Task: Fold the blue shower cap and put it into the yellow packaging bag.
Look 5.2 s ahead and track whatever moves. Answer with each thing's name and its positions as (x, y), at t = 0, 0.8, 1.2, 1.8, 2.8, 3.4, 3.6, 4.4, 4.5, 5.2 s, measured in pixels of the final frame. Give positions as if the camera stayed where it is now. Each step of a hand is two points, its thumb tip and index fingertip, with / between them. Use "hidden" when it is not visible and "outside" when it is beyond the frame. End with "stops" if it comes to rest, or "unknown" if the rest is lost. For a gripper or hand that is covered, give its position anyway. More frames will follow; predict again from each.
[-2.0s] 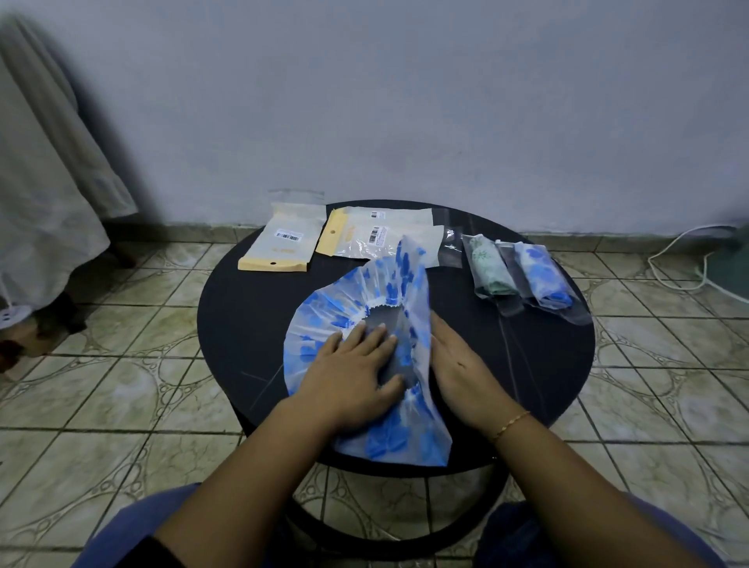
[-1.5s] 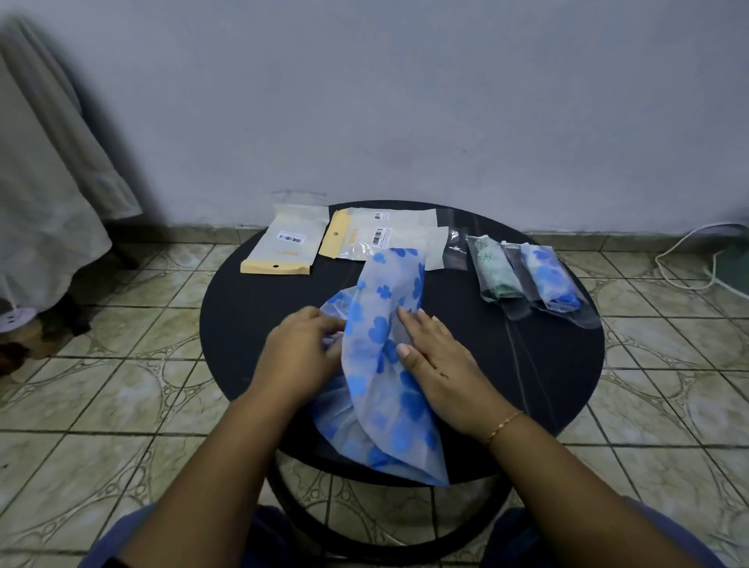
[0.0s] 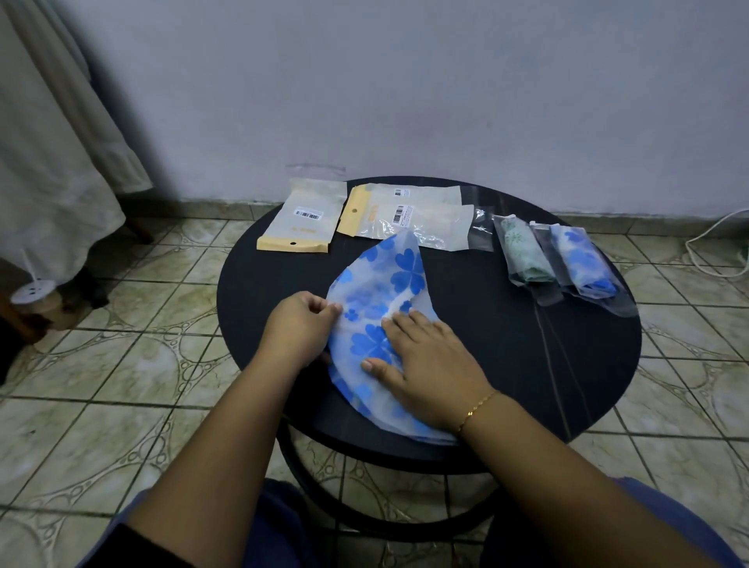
blue clover-print shower cap: (380, 334) (390, 316) (425, 310) (417, 319) (419, 335) (419, 333) (420, 332) (427, 321) (432, 325) (439, 347)
left hand: (338, 298)/(335, 311) (349, 283)/(348, 280) (357, 297)/(352, 313) (347, 265)/(348, 268) (397, 303)/(394, 273) (394, 308)/(357, 267) (405, 292)/(387, 252) (442, 343)/(441, 335) (433, 350)/(435, 337) (480, 474)/(450, 418)
right hand: (369, 359)/(380, 313) (380, 380)/(363, 333) (382, 346)/(371, 315) (378, 358)/(388, 298) (430, 326)/(436, 291) (429, 336)/(440, 299) (429, 336)/(441, 298) (448, 331)/(455, 299) (460, 331)/(466, 296) (495, 497)/(470, 394)

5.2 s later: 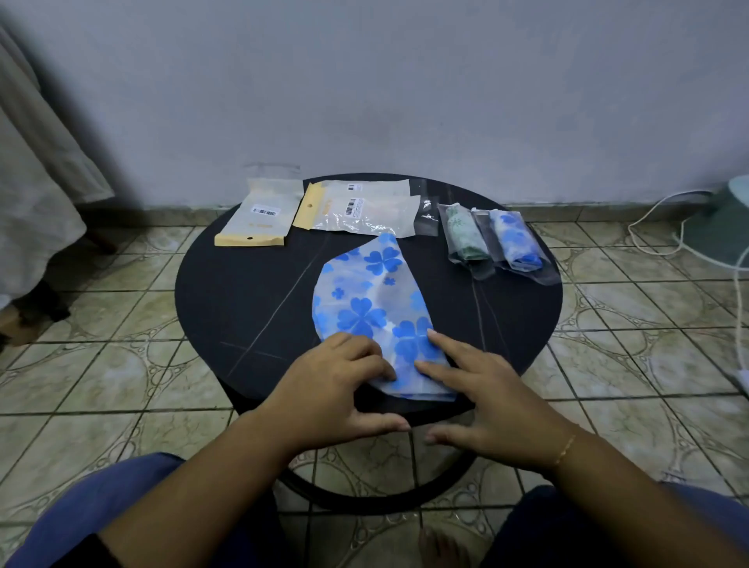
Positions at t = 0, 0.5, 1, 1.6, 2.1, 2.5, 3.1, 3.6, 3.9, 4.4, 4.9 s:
blue clover-print shower cap: (377, 316) (379, 318) (380, 308) (379, 307) (378, 307) (378, 305) stops
left hand: (412, 420)/(391, 379) (410, 420)/(389, 379) (396, 370)/(387, 372) (381, 343)/(379, 334) (381, 349)/(387, 336) (406, 366)/(397, 346) (390, 330)/(390, 327) (371, 332)/(372, 324) (362, 323)/(361, 329) (410, 354)/(405, 314) (391, 341)/(385, 322)
right hand: (424, 437)/(409, 358) (434, 412)/(417, 361) (425, 370)/(422, 348) (427, 328)/(435, 350) (427, 337)/(424, 329) (427, 339)/(415, 331) (418, 335)/(431, 347) (424, 319)/(434, 329) (423, 318)/(440, 323) (417, 323)/(421, 319) (424, 338)/(417, 316)

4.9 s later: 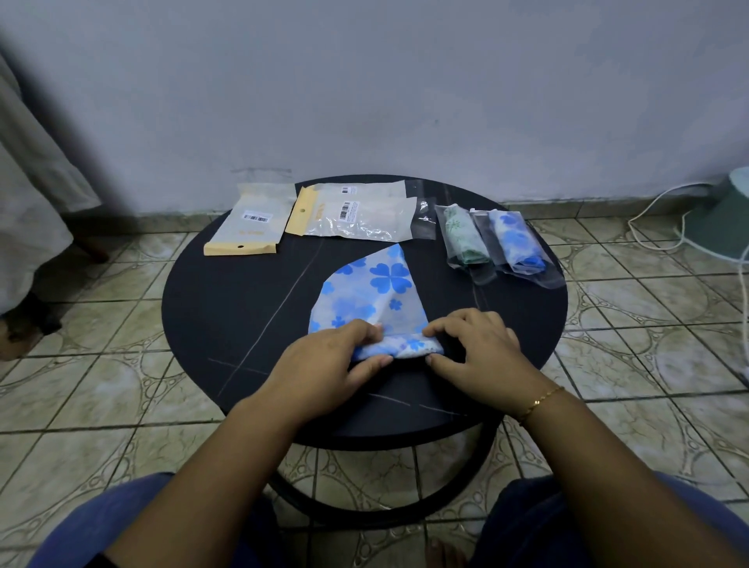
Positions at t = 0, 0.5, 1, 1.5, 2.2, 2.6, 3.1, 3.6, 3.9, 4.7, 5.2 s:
blue clover-print shower cap: (374, 310) (381, 318) (379, 316) (380, 317) (372, 322) (369, 321) (365, 317) (364, 337) (361, 335) (356, 331) (348, 324)
left hand: (389, 354)/(383, 332) (365, 328)/(360, 319) (348, 317)/(343, 324) (353, 324)/(374, 310) (341, 310)/(358, 330) (346, 314)/(333, 326) (343, 307)/(335, 318) (341, 335)/(377, 322) (375, 356)/(360, 325) (359, 305)/(352, 318) (389, 351)/(374, 316)
right hand: (424, 350)/(417, 326) (425, 321)/(428, 332) (415, 315)/(441, 331) (421, 347)/(399, 319) (418, 326)/(402, 314) (408, 310)/(410, 303) (410, 319)/(393, 309) (399, 349)/(381, 317) (391, 343)/(384, 331) (391, 301)/(397, 327) (390, 293)/(407, 265)

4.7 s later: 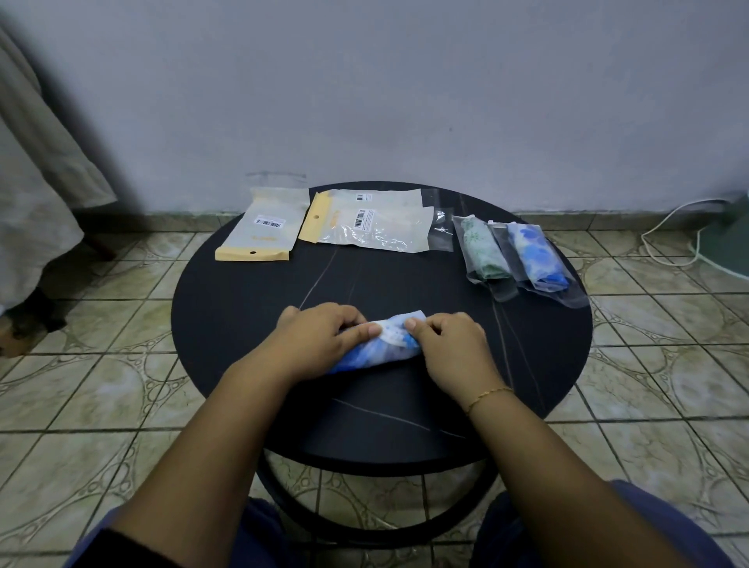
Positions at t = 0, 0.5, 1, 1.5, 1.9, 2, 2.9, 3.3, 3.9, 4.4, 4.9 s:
blue clover-print shower cap: (372, 347) (364, 339) (349, 339) (367, 343) (369, 338) (368, 335) (336, 278) (338, 282) (352, 297) (402, 319) (433, 322)
yellow-topped packaging bag: (267, 224) (267, 224) (267, 224) (267, 224) (267, 224) (267, 224) (267, 224) (264, 223) (246, 282) (282, 301) (296, 298)
left hand: (376, 320)/(368, 333) (407, 370)/(390, 330) (403, 364)/(395, 307) (366, 355)/(346, 313) (347, 326)/(307, 292) (347, 321)/(319, 323) (310, 278)/(291, 265) (293, 265)/(263, 239) (276, 297)/(259, 294) (285, 306)/(283, 292) (333, 309)/(324, 329)
right hand: (409, 316)/(415, 343) (409, 309)/(427, 280) (372, 350)/(388, 307) (394, 328)/(385, 320) (381, 352)/(390, 338) (380, 351)/(392, 331) (346, 300)/(349, 286) (350, 295)/(350, 283) (366, 311)/(363, 299) (417, 335)/(415, 319) (450, 338)/(445, 325)

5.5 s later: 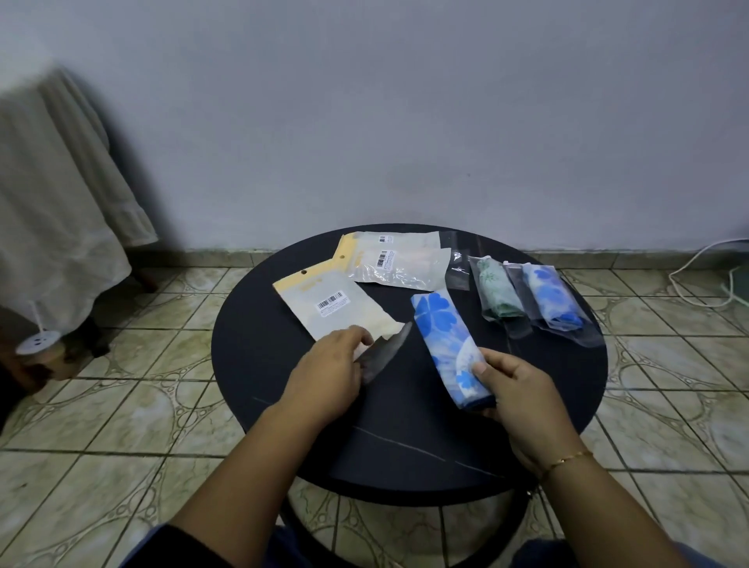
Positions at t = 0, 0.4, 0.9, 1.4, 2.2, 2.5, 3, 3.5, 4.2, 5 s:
blue clover-print shower cap: (451, 349) (419, 378) (413, 375) (405, 370) hidden hidden hidden hidden hidden hidden
yellow-topped packaging bag: (336, 307) (344, 307) (352, 307) (351, 300) (378, 311) (381, 326) (398, 328) stops
left hand: (359, 357)/(371, 334) (359, 357)/(373, 323) (394, 372)/(385, 319) (397, 383)/(380, 354) (420, 397)/(420, 376) (420, 405)/(418, 400) (413, 385)/(413, 333) (401, 383)/(408, 363) (399, 436)/(404, 362) (365, 349)/(368, 346)
right hand: (470, 364)/(465, 349) (447, 378)/(432, 359) (447, 373)/(427, 355) (425, 367)/(419, 351) (434, 361)/(441, 343) (432, 374)/(424, 344) (462, 374)/(451, 343) (429, 389)/(400, 358) (425, 397)/(413, 394) (428, 353)/(429, 362)

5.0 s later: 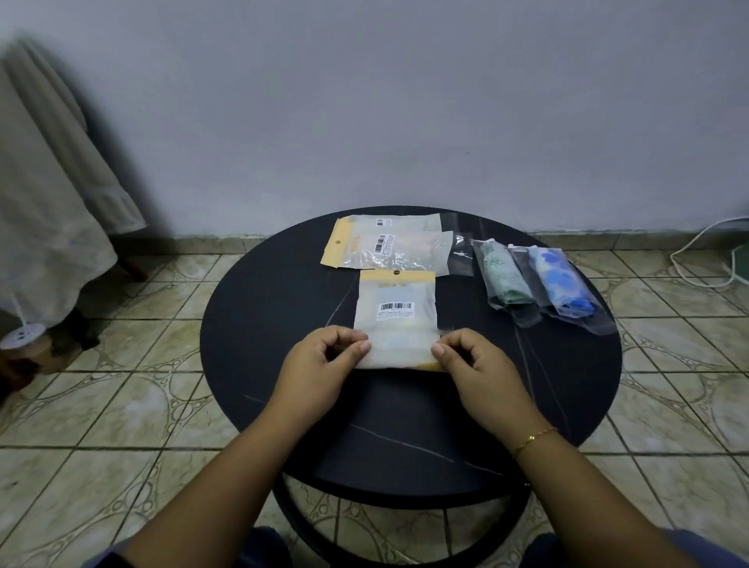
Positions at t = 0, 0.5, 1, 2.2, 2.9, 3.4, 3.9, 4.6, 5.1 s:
blue clover-print shower cap: hidden hidden hidden hidden hidden hidden hidden (359, 281) (292, 321)
yellow-topped packaging bag: (396, 319) (396, 331) (398, 331) (390, 327) (389, 330) (387, 332) (385, 328) (360, 303) (292, 319)
left hand: (365, 342)/(368, 339) (365, 341)/(360, 342) (361, 347)/(354, 310) (411, 391)/(402, 328) (391, 316)/(390, 294) (386, 321)/(381, 290) (387, 344)/(387, 339) (333, 279)/(369, 319) (279, 339)/(274, 344)
right hand: (433, 345)/(434, 356) (435, 345)/(438, 343) (422, 347)/(438, 327) (384, 372)/(399, 330) (403, 302)/(399, 288) (396, 313)/(396, 286) (419, 341)/(406, 331) (369, 307)/(376, 279) (311, 361)/(306, 345)

